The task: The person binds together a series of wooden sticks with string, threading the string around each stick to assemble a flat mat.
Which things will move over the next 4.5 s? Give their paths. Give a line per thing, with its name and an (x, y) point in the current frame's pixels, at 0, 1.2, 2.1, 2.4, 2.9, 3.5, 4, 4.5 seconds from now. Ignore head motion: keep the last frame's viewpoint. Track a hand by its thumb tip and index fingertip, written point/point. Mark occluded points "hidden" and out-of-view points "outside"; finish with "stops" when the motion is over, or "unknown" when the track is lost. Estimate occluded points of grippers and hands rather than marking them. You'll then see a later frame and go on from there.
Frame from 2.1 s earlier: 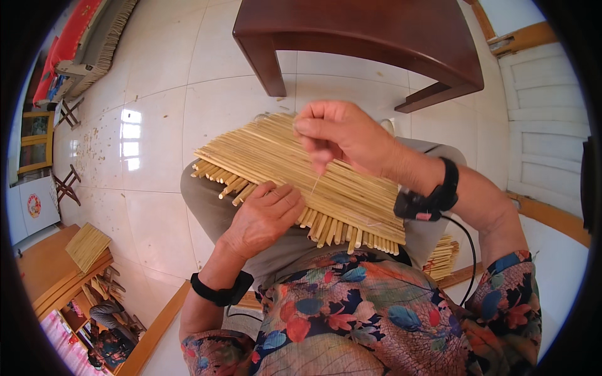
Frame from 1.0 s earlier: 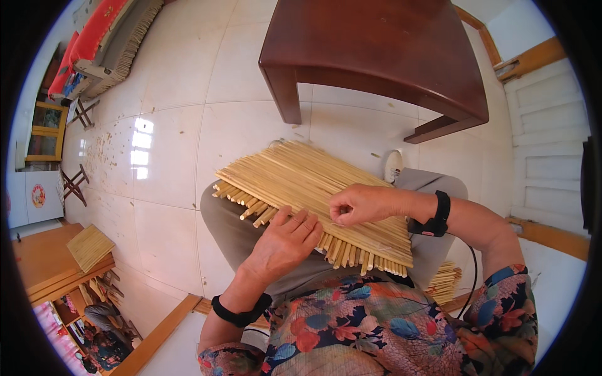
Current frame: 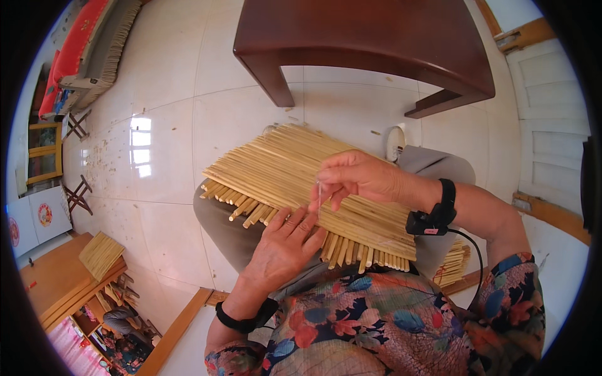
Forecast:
mat of wooden sticks: (303, 186) (317, 191) (306, 191) (308, 189) (311, 185) (305, 187) stops
thin white string: (320, 200) (328, 196) (333, 214) (324, 226) (317, 229) stops
left hand: (308, 244)/(321, 226) (292, 233)/(298, 216) (286, 236)/(291, 222) (287, 237)/(297, 225) stops
right hand: (318, 178)/(321, 197) (343, 181)/(348, 181) (346, 188)/(325, 157) (338, 219)/(331, 219) (328, 226)/(324, 223) (331, 224)/(326, 224) (334, 227)/(328, 226) (336, 228)/(332, 228)

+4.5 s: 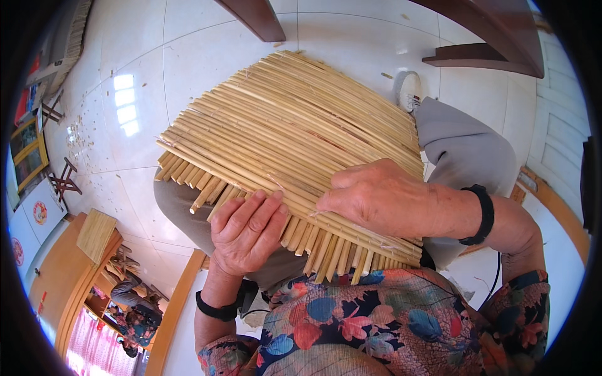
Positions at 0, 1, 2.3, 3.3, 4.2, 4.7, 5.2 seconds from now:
mat of wooden sticks: (293, 150) (283, 155) (337, 108) (299, 132) (292, 132) (290, 127) (314, 140)
thin white string: (314, 212) (317, 212) hidden (340, 171) (339, 180) (342, 170) (373, 126)
left hand: (276, 219)/(282, 209) (281, 226)/(284, 207) (359, 121)/(336, 100) (294, 194)/(303, 176) (296, 198)/(305, 188) (296, 188)/(304, 174) (324, 146)/(314, 141)
right hand: (341, 213)/(335, 210) (340, 211)/(337, 208) (408, 84)/(392, 81) (376, 167)/(367, 164) (372, 183)/(366, 176) (363, 171)/(359, 164) (393, 123)/(377, 115)

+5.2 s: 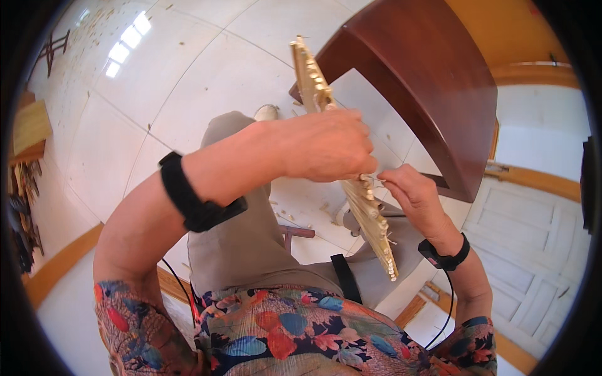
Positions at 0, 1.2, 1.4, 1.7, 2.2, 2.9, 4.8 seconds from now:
mat of wooden sticks: (346, 164) (349, 158) (350, 158) (355, 158) (375, 152) (364, 154) (524, 163)
thin white string: (376, 180) hidden hidden (376, 194) (382, 165) hidden (514, 123)
left hand: (350, 172)/(346, 165) (362, 164)/(363, 164) (363, 163)/(363, 164) (375, 160)/(374, 158) (340, 145)/(336, 144) (365, 159)/(361, 152) (487, 72)/(438, 71)
right hand: (390, 184)/(385, 173) (387, 178)/(383, 175) (385, 177)/(383, 174) (395, 171)/(391, 167) (415, 164)/(410, 163) (392, 177)/(390, 170) (468, 271)/(484, 271)

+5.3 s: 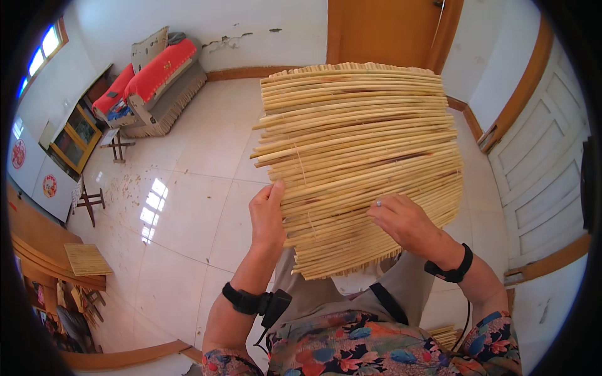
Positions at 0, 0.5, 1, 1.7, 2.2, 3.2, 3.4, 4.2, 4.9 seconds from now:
mat of wooden sticks: (357, 167) (346, 177) (345, 182) (347, 184) (348, 185) (347, 186) stops
thin white string: (306, 188) (299, 199) (298, 186) (298, 185) (298, 189) (297, 189) (300, 191) (312, 193) (320, 207)
left hand: (279, 180)/(289, 189) (275, 186)/(284, 194) (284, 193)/(290, 200) (289, 196)/(295, 201) (293, 198)/(299, 201) (299, 199)/(302, 202) (301, 202)/(309, 201) (301, 204)/(313, 207) (297, 207)/(304, 207)
right hand: (380, 222)/(374, 214) (326, 208)/(324, 204) (311, 199)/(309, 197) (307, 198)/(305, 196) (305, 203)/(300, 199) (298, 184)/(300, 190) (300, 178)/(303, 185) (322, 171)/(322, 175) (319, 190)/(319, 191)

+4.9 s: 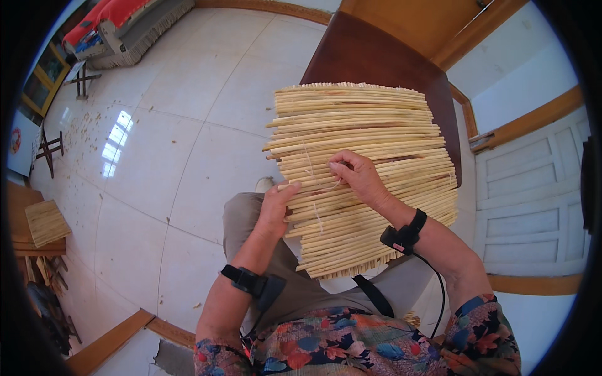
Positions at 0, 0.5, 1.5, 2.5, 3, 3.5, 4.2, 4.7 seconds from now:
mat of wooden sticks: (359, 171) (358, 167) (352, 159) (350, 160) (353, 140) (416, 269) (375, 267) (379, 249)
thin white string: (326, 187) (313, 186) (315, 173) (314, 169) (313, 164) hidden hidden hidden
left hand: (297, 181)/(302, 181) (295, 178)/(301, 178) (295, 167)/(302, 174) (297, 168)/(302, 174) (304, 171)/(306, 171) (344, 323)/(373, 308) (347, 299)/(357, 284) (357, 279)/(364, 267)
right hand: (330, 167)/(329, 166) (312, 174)/(313, 174) (315, 166)/(312, 163) (314, 163)/(313, 162) (316, 164)/(320, 162) (399, 286)/(395, 271) (363, 295)/(357, 287) (364, 281)/(363, 274)

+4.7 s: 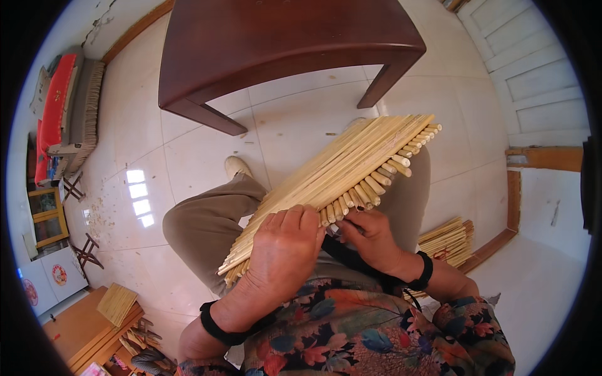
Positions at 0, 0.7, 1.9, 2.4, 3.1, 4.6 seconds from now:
mat of wooden sticks: (329, 183) (322, 179) (317, 183) (320, 184) (317, 184) (312, 189)
left hand: (316, 233)/(312, 216) (310, 233)/(307, 213) (303, 252)/(297, 221) (303, 254)/(297, 220) (307, 252)/(295, 220) (300, 251)/(293, 226)
right hand: (338, 226)/(334, 218) (334, 222)/(332, 216) (340, 243)/(334, 237) (341, 245)/(334, 230) (339, 239)/(334, 230) (329, 219)/(321, 224)

